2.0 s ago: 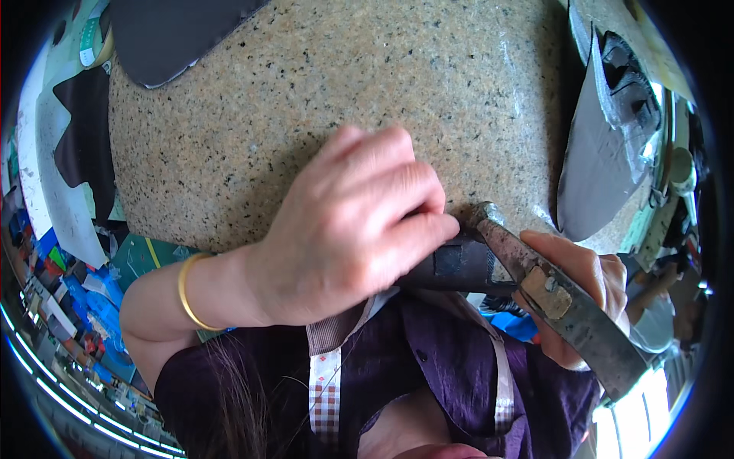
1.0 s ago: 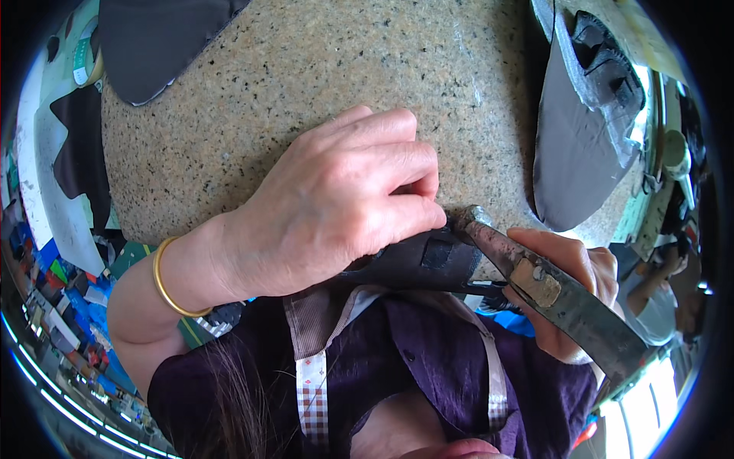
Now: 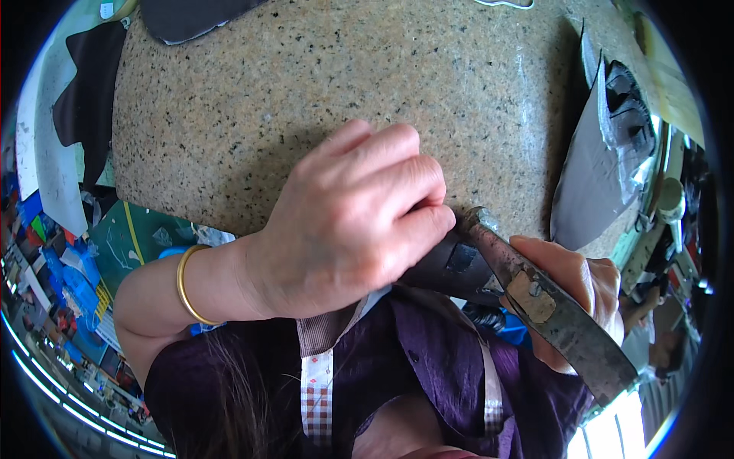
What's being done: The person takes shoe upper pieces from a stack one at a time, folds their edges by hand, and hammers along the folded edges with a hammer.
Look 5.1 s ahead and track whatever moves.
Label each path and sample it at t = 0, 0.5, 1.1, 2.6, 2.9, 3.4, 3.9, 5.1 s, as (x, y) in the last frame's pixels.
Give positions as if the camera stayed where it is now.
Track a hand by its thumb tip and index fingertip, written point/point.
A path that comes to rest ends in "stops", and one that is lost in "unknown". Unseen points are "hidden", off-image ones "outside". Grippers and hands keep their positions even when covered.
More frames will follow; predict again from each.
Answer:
metal hammer with wooden handle: (532, 297) (527, 300) (531, 290) (512, 295) (680, 321) hidden hidden hidden
dark brown shoe upper: (442, 266) (463, 272) (447, 266) (460, 280) (459, 288) (605, 174) stops
dark brown shoe upper: (193, 15) (193, 15) (193, 15) (193, 15) (193, 15) outside outside (170, 397)
left hand: (410, 240)/(427, 214) (421, 248)/(440, 219) (398, 253)/(419, 223) (411, 280)/(416, 268) (440, 290)/(435, 293) unknown
right hand: (501, 298)/(516, 249) (492, 302)/(504, 248) (496, 296)/(508, 248) (482, 309)/(496, 256) (676, 315)/(664, 294) (689, 183)/(682, 149) unknown

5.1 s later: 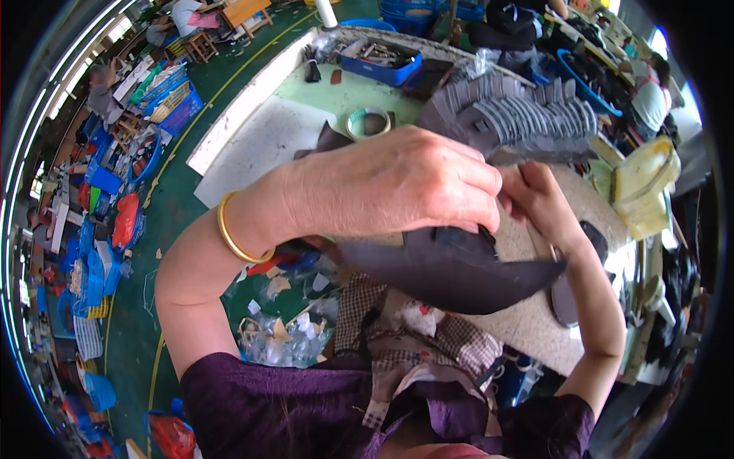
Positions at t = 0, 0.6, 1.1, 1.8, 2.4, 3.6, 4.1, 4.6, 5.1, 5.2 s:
metal hammer with wooden handle: (516, 172) (511, 366) (527, 364) (526, 357) (523, 351) (525, 340) (534, 347) (535, 332) (530, 326) (531, 319)
dark brown shoe upper: (453, 270) (457, 332) (454, 343) (475, 354) (468, 345) (473, 343) (487, 335) (481, 327) (495, 327) (482, 321)
left hand: (473, 234)/(487, 223) (498, 317)/(509, 313) (491, 316)/(505, 313) (486, 320)/(500, 313) (474, 312)/(491, 303) (466, 317)/(482, 305) (474, 309)/(483, 299) (484, 300)/(496, 292) (483, 306)/(494, 298) (476, 298)/(486, 289)
right hand: (496, 166)/(508, 202) (502, 376)/(514, 340) (511, 371)/(525, 341) (513, 361)/(523, 330) (517, 353)/(520, 328) (514, 344)/(518, 319) (516, 346)/(520, 327) (521, 338)/(528, 311) (517, 333)/(521, 309) (515, 328)/(520, 307)

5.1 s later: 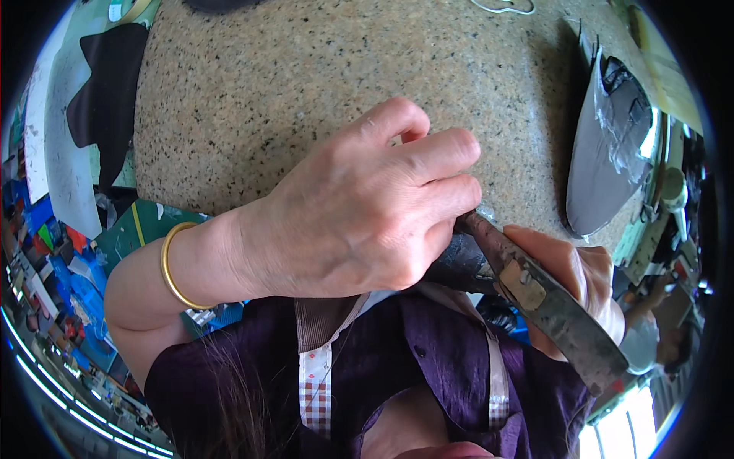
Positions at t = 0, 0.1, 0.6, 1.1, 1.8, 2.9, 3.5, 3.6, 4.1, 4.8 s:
metal hammer with wooden handle: (523, 283) (526, 277) (516, 275) (517, 270) (513, 263) (505, 282) hidden hidden hidden hidden
dark brown shoe upper: (453, 264) (429, 252) (457, 262) (455, 258) (457, 255) (480, 271) (598, 162) stops
dark brown shoe upper: (220, 6) (220, 6) (220, 6) (220, 6) (220, 6) (220, 6) (220, 6) (220, 6) outside (372, 246)
left hand: (423, 229)/(445, 213) (407, 213)/(425, 192) (417, 219)/(430, 203) (397, 230)/(408, 210) (398, 242)/(410, 217) (432, 287)/(443, 252) unknown
right hand: (495, 288)/(507, 240) (492, 290)/(504, 242) (498, 283)/(502, 227) (483, 275)/(490, 225) (476, 275)/(488, 220) (485, 296)/(483, 239) unknown

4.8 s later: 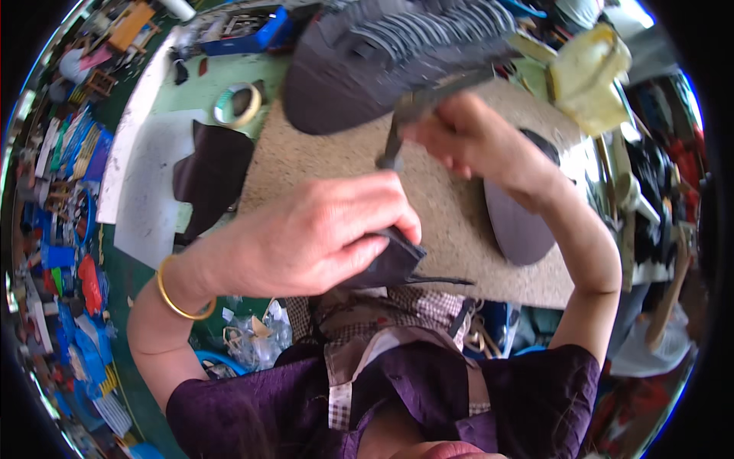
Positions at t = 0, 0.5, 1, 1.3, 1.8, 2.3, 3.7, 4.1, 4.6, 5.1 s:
metal hammer with wooden handle: (427, 101) (553, 296) (479, 309) (495, 302) (498, 291) (466, 317) (483, 294) (484, 285) (474, 280) (472, 271)
dark brown shoe upper: (384, 262) (442, 294) (414, 293) (412, 300) (421, 310) (407, 304) (429, 312) (436, 310) (445, 306) (449, 301)
left hand: (374, 245)/(406, 239) (442, 247)/(456, 232) (445, 257)/(457, 245) (433, 259)/(449, 247) (440, 255)/(446, 246) (440, 256)/(443, 248) (420, 265)/(434, 251) (417, 268)/(429, 251) (415, 276)/(426, 258) (413, 276)/(422, 258)
right hand: (404, 133)/(424, 147) (531, 294)/(540, 267) (472, 321)/(471, 284) (478, 312)/(483, 275) (482, 293)/(486, 260) (467, 316)/(466, 274) (483, 296)/(475, 264) (473, 291)/(470, 257) (464, 282)/(461, 251) (456, 294)/(451, 261)

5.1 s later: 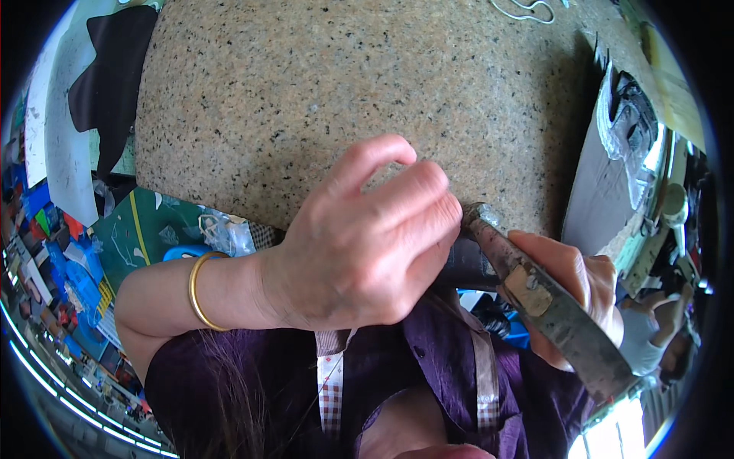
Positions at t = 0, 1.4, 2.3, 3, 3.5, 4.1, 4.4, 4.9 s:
metal hammer with wooden handle: (529, 289) (547, 272) (532, 271) (541, 265) (537, 254) hidden hidden hidden
dark brown shoe upper: (464, 266) (475, 263) (472, 267) (477, 263) (479, 262) (585, 193) (588, 143) (588, 143)
left hand: (428, 252)/(453, 228) (444, 211)/(458, 199) (429, 230)/(440, 206) (419, 241)/(435, 212) (431, 258)/(439, 235) (677, 188)/(680, 166) unknown
right hand: (491, 310)/(502, 257) (525, 263)/(540, 215) (495, 280)/(506, 227) (489, 276)/(512, 218) (496, 263)/(509, 212) unknown

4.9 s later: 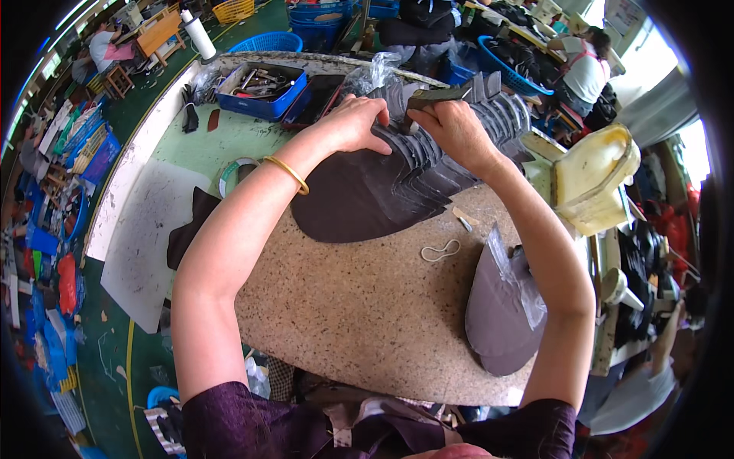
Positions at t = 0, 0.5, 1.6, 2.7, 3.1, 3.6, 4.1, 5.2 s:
metal hammer with wooden handle: (436, 98) (427, 100) (510, 247) (426, 421) (456, 411) (475, 388) (466, 387) (453, 374)
dark brown shoe upper: (353, 189) (355, 194) (398, 419) (404, 399) (398, 391) (399, 393) (407, 397) (425, 392)
left hand: (383, 148)/(382, 123) (391, 154)/(393, 121) (379, 377)/(416, 358) (418, 405)/(437, 380) (432, 358)/(439, 350) (413, 360)/(425, 351) (411, 359)/(422, 350) (400, 370)/(406, 358)
right hand: (414, 113)/(418, 117) (407, 117)/(420, 123) (483, 268)/(486, 274) (422, 430)/(419, 404) (448, 422)/(457, 383) (458, 396)/(465, 364) (455, 394)/(450, 366) (442, 381)/(436, 354)

